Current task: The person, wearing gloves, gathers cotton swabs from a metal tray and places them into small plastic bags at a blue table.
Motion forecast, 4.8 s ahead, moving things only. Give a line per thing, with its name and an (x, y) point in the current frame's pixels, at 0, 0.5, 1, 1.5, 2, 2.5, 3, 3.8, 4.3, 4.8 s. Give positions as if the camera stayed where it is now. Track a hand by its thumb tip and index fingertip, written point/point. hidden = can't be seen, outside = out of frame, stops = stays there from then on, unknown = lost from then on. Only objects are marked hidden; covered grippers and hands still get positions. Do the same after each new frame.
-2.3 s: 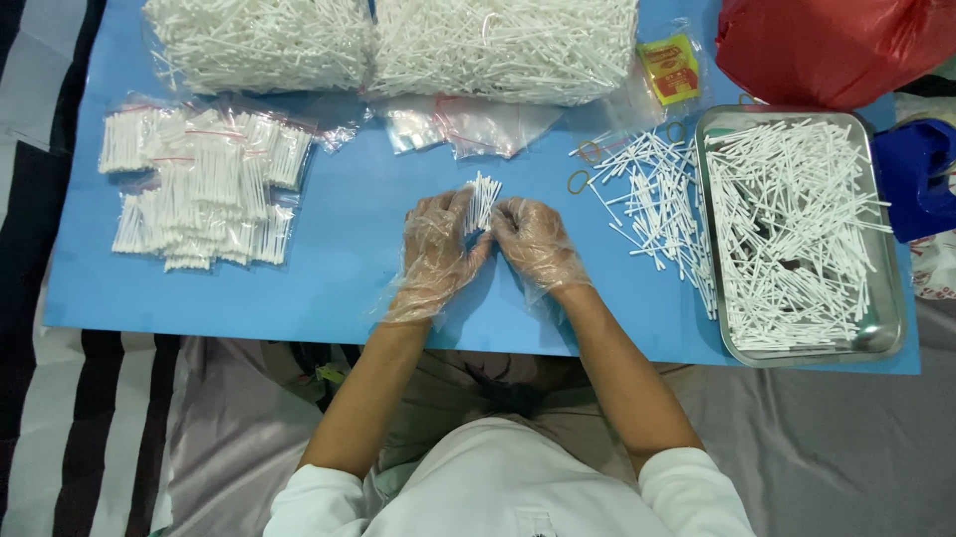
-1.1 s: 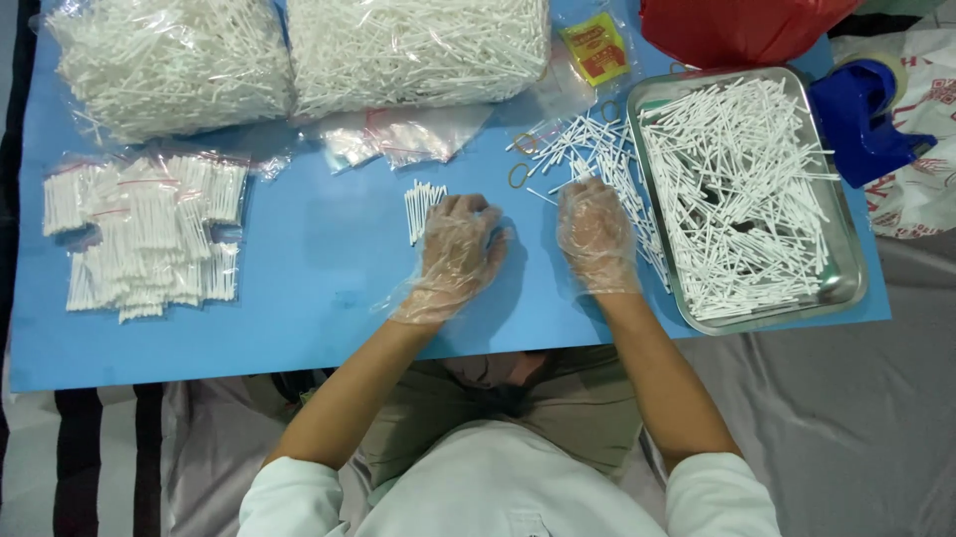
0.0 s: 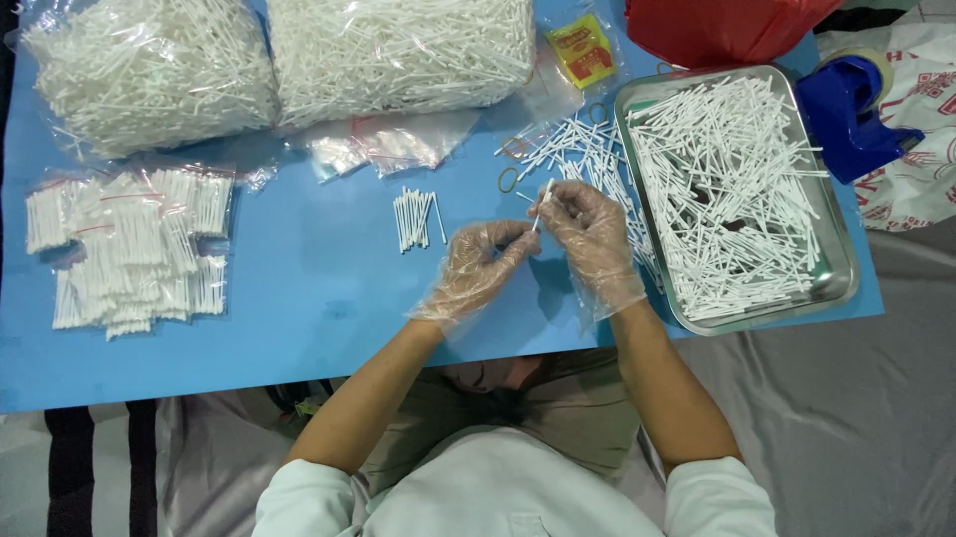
small bunch of white cotton swabs: (541, 207) (539, 222) (517, 216) (503, 214) (501, 215) (502, 218) (492, 211) (495, 217) (506, 218) (508, 214)
left hand: (534, 238)/(540, 234) (527, 241)/(530, 243) (509, 226)/(516, 228) (512, 222)/(515, 225) (507, 224)/(512, 229) (501, 224)/(507, 231) (495, 220)/(501, 228) (496, 223)/(504, 228) (511, 221)/(515, 230) (508, 227)/(514, 232)
right hand: (538, 203)/(543, 196) (537, 215)/(532, 196) (550, 218)/(547, 222) (517, 229)/(515, 233) (516, 238)/(523, 233) (553, 203)/(557, 203) (525, 205)/(533, 208) (508, 214)/(511, 219) (508, 212)/(512, 219) (568, 224)/(569, 209)

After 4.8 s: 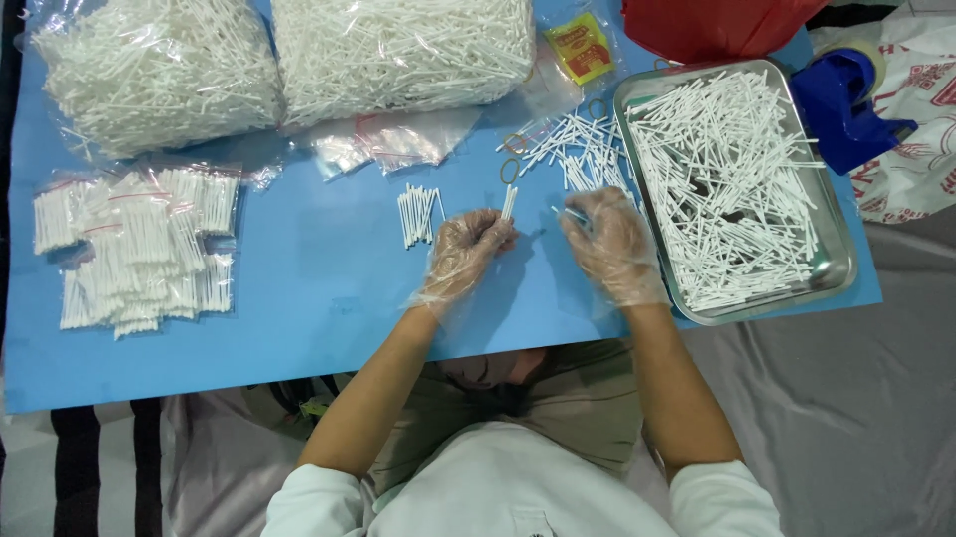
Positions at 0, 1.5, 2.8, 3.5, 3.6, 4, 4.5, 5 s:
right hand: (567, 219)/(568, 205) (549, 198)/(553, 198) (532, 216)/(529, 213) (511, 221)/(519, 231) stops

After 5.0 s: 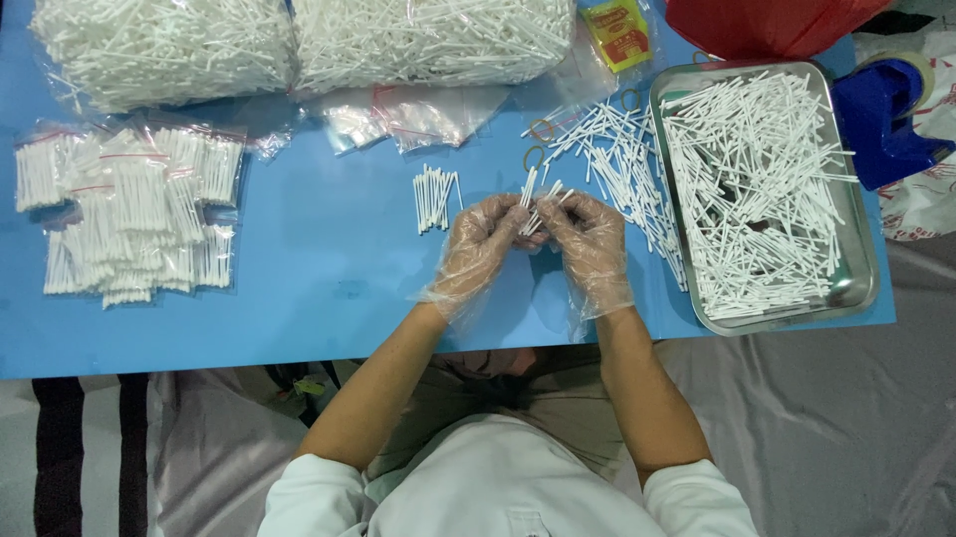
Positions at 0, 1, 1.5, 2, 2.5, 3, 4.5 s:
small bunch of white cotton swabs: (538, 203) (542, 205) (473, 199) hidden hidden hidden hidden
left hand: (529, 205)/(540, 203) (531, 225)/(537, 219) (419, 216)/(412, 210) (424, 210)/(417, 198) (425, 209)/(420, 198) (397, 186)/(398, 179) (421, 99)/(419, 62)
right hand: (541, 201)/(549, 215) (533, 206)/(541, 225) (468, 190)/(473, 195) (464, 198)/(466, 210) (466, 201)/(463, 201) (462, 205)/(455, 197) (467, 76)/(465, 81)

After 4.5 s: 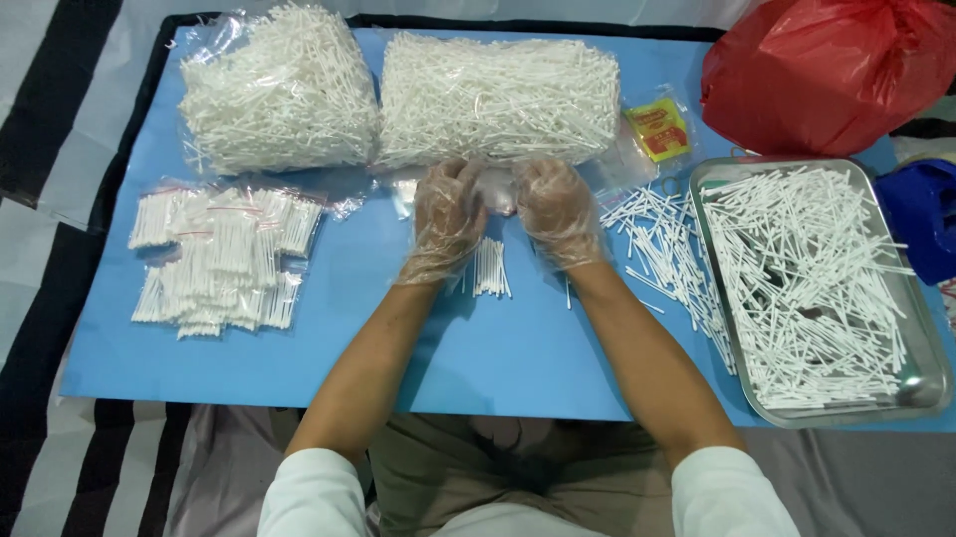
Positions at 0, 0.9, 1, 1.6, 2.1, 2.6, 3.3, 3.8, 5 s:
small clear zip bag with red strip: (500, 191) (504, 189) (506, 190) (496, 192) (501, 189) (483, 187) (490, 192) (501, 211) (499, 199)
left hand: (482, 196)/(483, 168) (514, 200)/(495, 132) (526, 207)/(502, 136) (363, 170)/(369, 170) (342, 174)/(340, 167) (430, 190)/(431, 189) (460, 193)/(478, 151) (523, 255)/(521, 177) (539, 223)/(510, 155)
right hand: (522, 179)/(521, 183) (530, 183)/(532, 181) (529, 182)/(532, 181) (526, 192)/(527, 208) (539, 186)/(540, 180) (526, 193)/(522, 189) (528, 187)/(528, 185) (522, 189)/(526, 186) (523, 192)/(529, 201)

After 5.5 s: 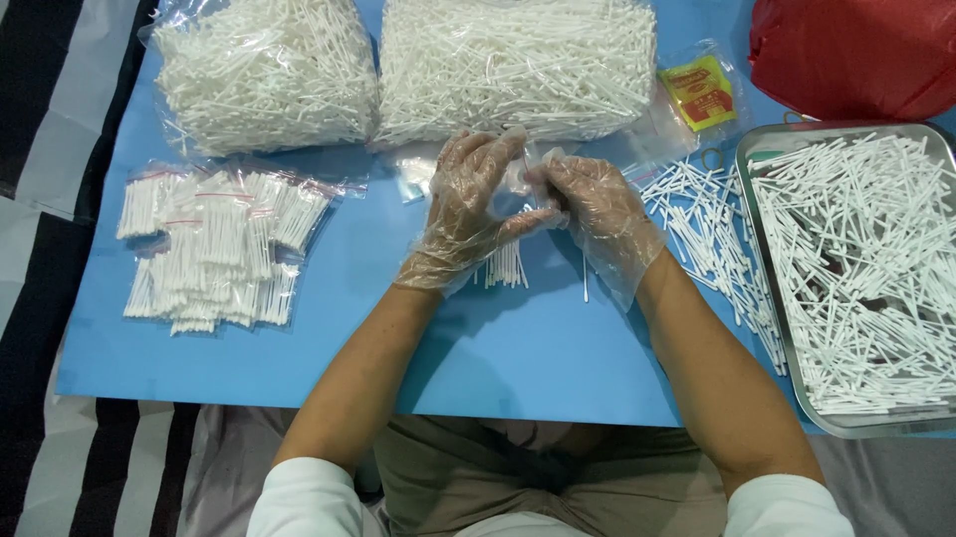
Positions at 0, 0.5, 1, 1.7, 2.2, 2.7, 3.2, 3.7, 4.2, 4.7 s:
left hand: (558, 224)/(523, 133) (555, 220)/(527, 131) (554, 220)/(526, 131) (549, 216)/(532, 140) (553, 220)/(539, 127) (531, 185)/(525, 173) (521, 195)/(503, 212) (544, 219)/(536, 129) (535, 208)/(526, 145) (535, 210)/(522, 159)
right hand: (548, 158)/(548, 190) (542, 169)/(544, 201) (535, 169)/(542, 204) (541, 180)/(539, 189) (545, 186)/(537, 182) (530, 180)/(530, 175) (539, 178)/(546, 185) (545, 180)/(557, 180) (547, 166)/(545, 171) (520, 200)/(512, 188)

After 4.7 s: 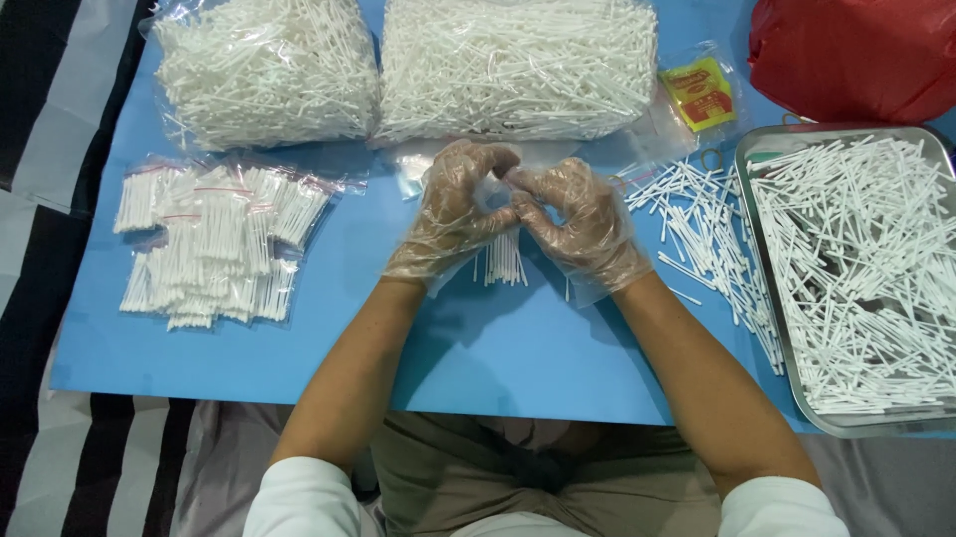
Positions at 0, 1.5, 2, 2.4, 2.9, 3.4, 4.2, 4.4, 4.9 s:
small clear zip bag with red strip: (497, 186) (486, 172) (489, 172) (484, 173) (483, 173) (481, 174) (519, 193) (513, 190) (481, 170)
single white cotton swab: (568, 285) (568, 285) (527, 254) hidden hidden hidden hidden hidden hidden
left hand: (533, 207)/(521, 156) (511, 181)/(491, 124) (510, 181)/(490, 127) (512, 187)/(490, 128) (508, 187)/(488, 132) (507, 197)/(497, 137) (544, 216)/(541, 155) (540, 208)/(531, 150) (516, 180)/(491, 127)
right hand: (518, 196)/(510, 184) (582, 250)/(609, 278) (523, 249)/(552, 271) (530, 257)/(544, 266) (535, 260)/(533, 253) (542, 228)/(544, 246) (547, 191)/(557, 175) (552, 180)/(546, 176) (542, 209)/(555, 206)

